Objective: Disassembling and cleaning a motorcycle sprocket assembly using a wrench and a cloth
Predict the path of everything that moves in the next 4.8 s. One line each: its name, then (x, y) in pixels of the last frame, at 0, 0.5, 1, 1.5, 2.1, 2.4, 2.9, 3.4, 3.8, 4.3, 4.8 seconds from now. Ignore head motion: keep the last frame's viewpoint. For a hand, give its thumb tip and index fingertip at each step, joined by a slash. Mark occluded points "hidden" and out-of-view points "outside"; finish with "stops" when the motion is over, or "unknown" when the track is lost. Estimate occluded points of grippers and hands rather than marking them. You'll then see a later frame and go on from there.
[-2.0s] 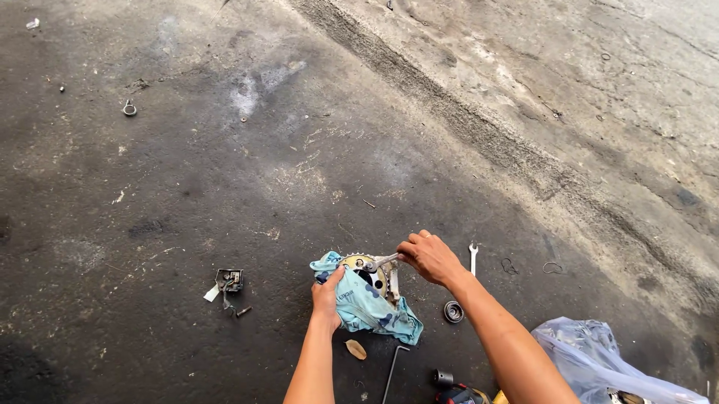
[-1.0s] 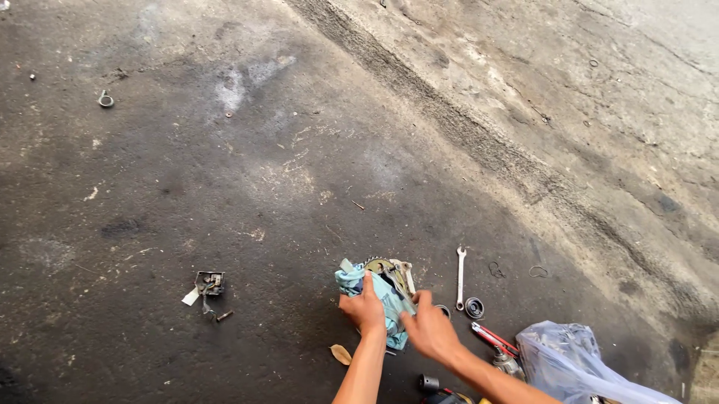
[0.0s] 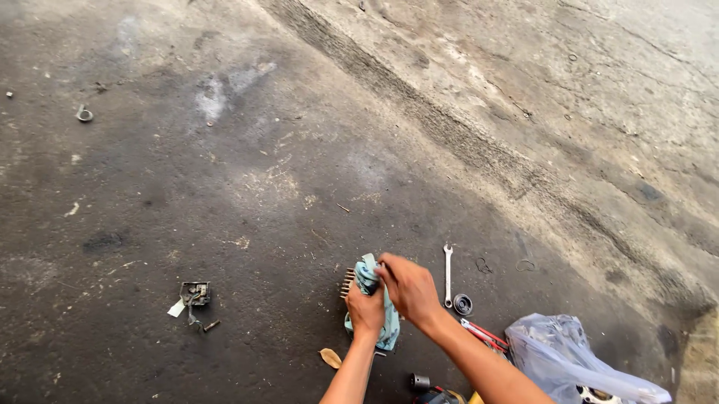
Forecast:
silver combination wrench: (402, 291) (413, 279) (375, 259) (370, 265) (363, 273) (364, 289) (378, 273) (389, 260) (365, 314) (367, 261) (363, 306)
light blue patterned cloth: (373, 292) (372, 289) hidden hidden (330, 304) (332, 295) (341, 284) (341, 292) (330, 299) (343, 297) (340, 287)
metal engine head with sprocket: (366, 291) (375, 288) hidden hidden (346, 287) (347, 282) (360, 291) (357, 288) (346, 290) (360, 293) (357, 285)
right hand: (378, 269)/(381, 263) (430, 254)/(426, 252) (385, 265)/(386, 253) unknown

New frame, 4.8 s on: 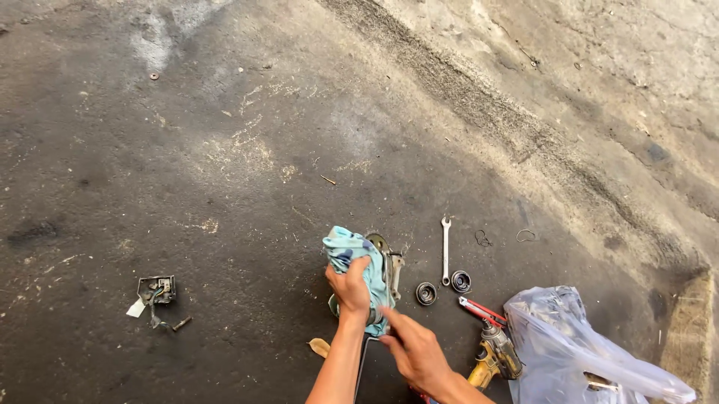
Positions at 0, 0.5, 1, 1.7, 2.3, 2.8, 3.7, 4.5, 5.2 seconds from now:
silver combination wrench: (389, 290) (405, 236) (402, 294) (385, 288) (402, 249) (371, 287) (370, 288) (371, 291) (401, 265)
light blue patterned cloth: (363, 267) (363, 273) (371, 279) (359, 267) (347, 279) (350, 269) (352, 263) (348, 269) (346, 272)
metal engine head with sprocket: (381, 266) (380, 268) (381, 284) (377, 268) (370, 271) stops
left hand: (359, 259)/(361, 250) (360, 267)/(359, 256) (385, 287)/(388, 272) (364, 274)/(367, 263) (338, 269)/(339, 258) (350, 266)/(353, 258) (344, 259)/(348, 255) (357, 257)/(346, 242) (343, 262)/(338, 252)
right hand: (386, 338)/(386, 306) (420, 206)/(422, 192) (406, 303)/(399, 298) (375, 327)/(372, 324) (425, 231)/(424, 232) (354, 333)/(348, 315) (354, 329)/(349, 312) (369, 339)/(361, 320) (418, 275)/(421, 254)

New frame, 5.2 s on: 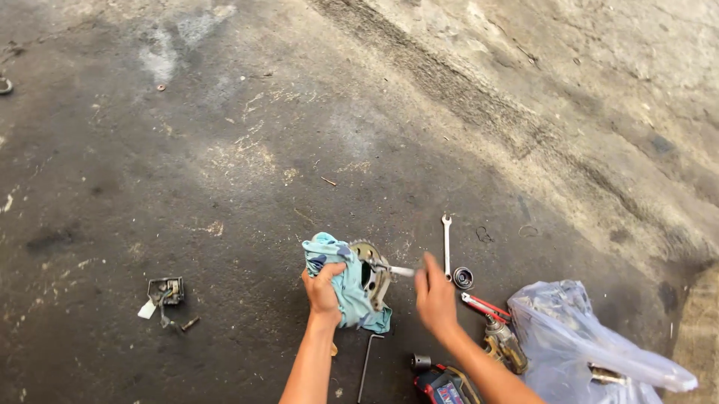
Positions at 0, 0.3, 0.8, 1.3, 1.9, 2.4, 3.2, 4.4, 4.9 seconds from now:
silver combination wrench: (401, 270) (370, 300) (394, 254) (385, 269) (374, 288) (402, 243) hidden (378, 235) (394, 264)
light blue patterned cloth: (346, 281) (351, 275) (341, 283) (322, 257) (343, 277) (362, 275) (357, 253) (339, 283) (347, 283)
metal engine head with sprocket: (368, 275) (370, 279) (363, 274) (363, 267) (366, 268) (379, 271) (382, 261) (363, 270) (365, 281)
left hand: (343, 270)/(337, 261) (350, 275)/(354, 266) (330, 267)/(330, 257) (328, 269)/(330, 259) (333, 260)/(334, 252) (367, 264)/(368, 257) (365, 258)/(368, 255) (325, 270)/(323, 255) (343, 277)/(344, 270)
right hand: (419, 279)/(421, 258) (356, 344)/(349, 331) (415, 241)/(418, 227) (322, 288)/(322, 277) (381, 338)/(384, 308) (418, 207)/(416, 197) (373, 284)/(372, 269) (389, 192)/(386, 179) (406, 257)/(414, 250)

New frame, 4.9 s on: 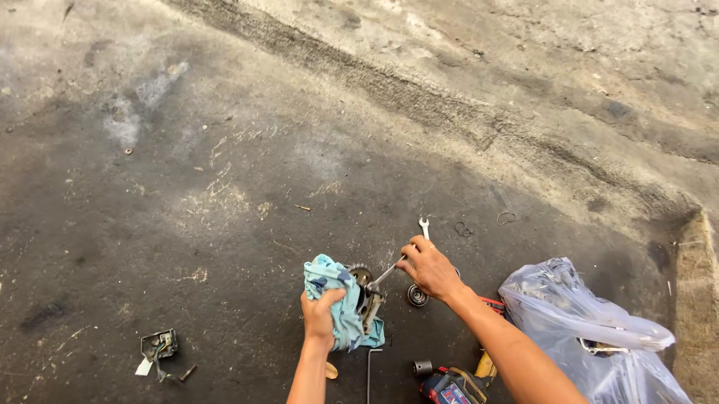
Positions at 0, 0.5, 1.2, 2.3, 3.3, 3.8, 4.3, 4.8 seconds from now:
silver combination wrench: (388, 273) (380, 286) (369, 303) (359, 242) (390, 245) (403, 247) (377, 297) (395, 251)
light blue patterned cloth: (343, 300) (329, 302) (339, 305) (332, 299) (341, 311) (356, 281) (357, 273) (350, 294)
metal engine head with sprocket: (361, 295) (352, 297) (354, 288) (351, 285) (345, 301) (370, 282) (374, 286) (370, 289)
left hand: (338, 294)/(338, 287) (336, 298)/(329, 291) (321, 285)/(314, 283) (320, 279)/(311, 274) (322, 281)/(318, 277) (356, 255)/(344, 251) (362, 263)/(357, 272) (349, 277)/(342, 273)
right hand: (398, 264)/(405, 256) (386, 287)/(412, 276) (377, 356)/(383, 317) (352, 201)/(356, 210) (289, 261)/(293, 252) (418, 217)/(420, 235) (369, 331)/(381, 337) (406, 219)/(410, 224)

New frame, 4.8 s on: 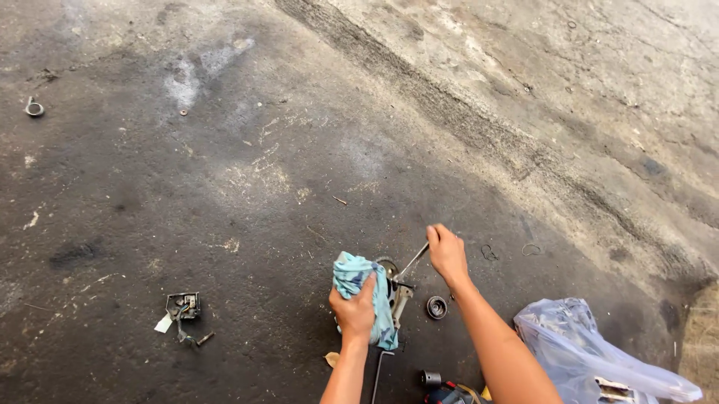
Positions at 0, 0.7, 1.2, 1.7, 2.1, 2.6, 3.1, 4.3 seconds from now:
silver combination wrench: (413, 259) (416, 268) (418, 275) (411, 278) (393, 292) (397, 308) (410, 259) (415, 263)
light blue patterned cloth: (368, 292) (345, 285) (363, 292) (363, 284) (362, 286) (371, 283) stops
left hand: (370, 275)/(363, 270) (346, 291)/(348, 282) (370, 276)/(362, 272) (380, 269)/(367, 265) (358, 260)/(351, 261) (378, 270)/(372, 270) (373, 278)/(365, 276) (376, 265)/(365, 267)
right hand: (430, 230)/(431, 236) (341, 277)/(362, 276) (443, 257)/(444, 259) (422, 281)/(446, 281) (407, 309)/(409, 337) (387, 353)/(384, 335) (424, 230)/(425, 243) (436, 240)/(432, 226)

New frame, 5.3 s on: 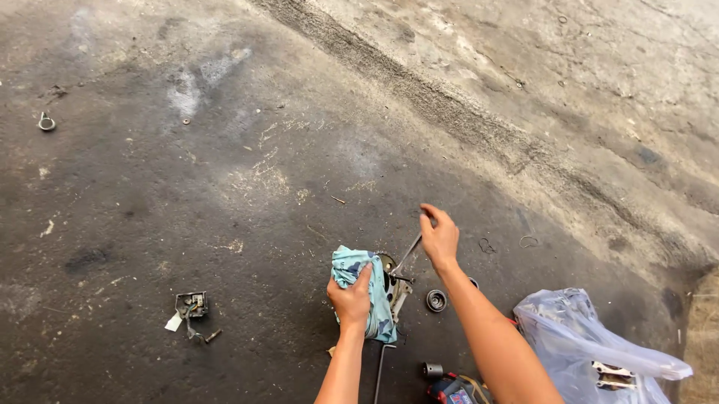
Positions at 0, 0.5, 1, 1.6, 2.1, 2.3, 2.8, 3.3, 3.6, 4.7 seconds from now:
silver combination wrench: (409, 251) (376, 307) (271, 286) (227, 290) (223, 297) (228, 289) (346, 292) (373, 289) (388, 279) (399, 271)
light blue patterned cloth: (370, 287) (353, 287) (333, 313) (327, 323) (312, 326) (312, 326) (312, 326) (335, 319) (346, 310) (351, 303)
metal engine head with sprocket: (389, 284) (375, 289) (349, 290) (338, 303) (338, 303) (338, 303) (338, 303) (348, 298) (360, 286) (369, 281)
left hand: (372, 269)/(358, 266) (348, 269)/(345, 270) (302, 294)/(307, 303) (270, 311)/(283, 312) (226, 319)/(217, 326) (234, 308)/(230, 311) (317, 292)/(308, 284) (333, 296)/(321, 298) (343, 274)/(332, 269) (355, 257)/(341, 260)
right hand: (422, 221)/(419, 212) (363, 352)/(357, 333) (392, 230)/(393, 225) (380, 258)/(376, 255) (396, 273)/(392, 268) (389, 279)/(384, 273) (364, 297)/(364, 295) (385, 293)/(382, 285) (400, 284)/(396, 277) (406, 277)/(415, 277)

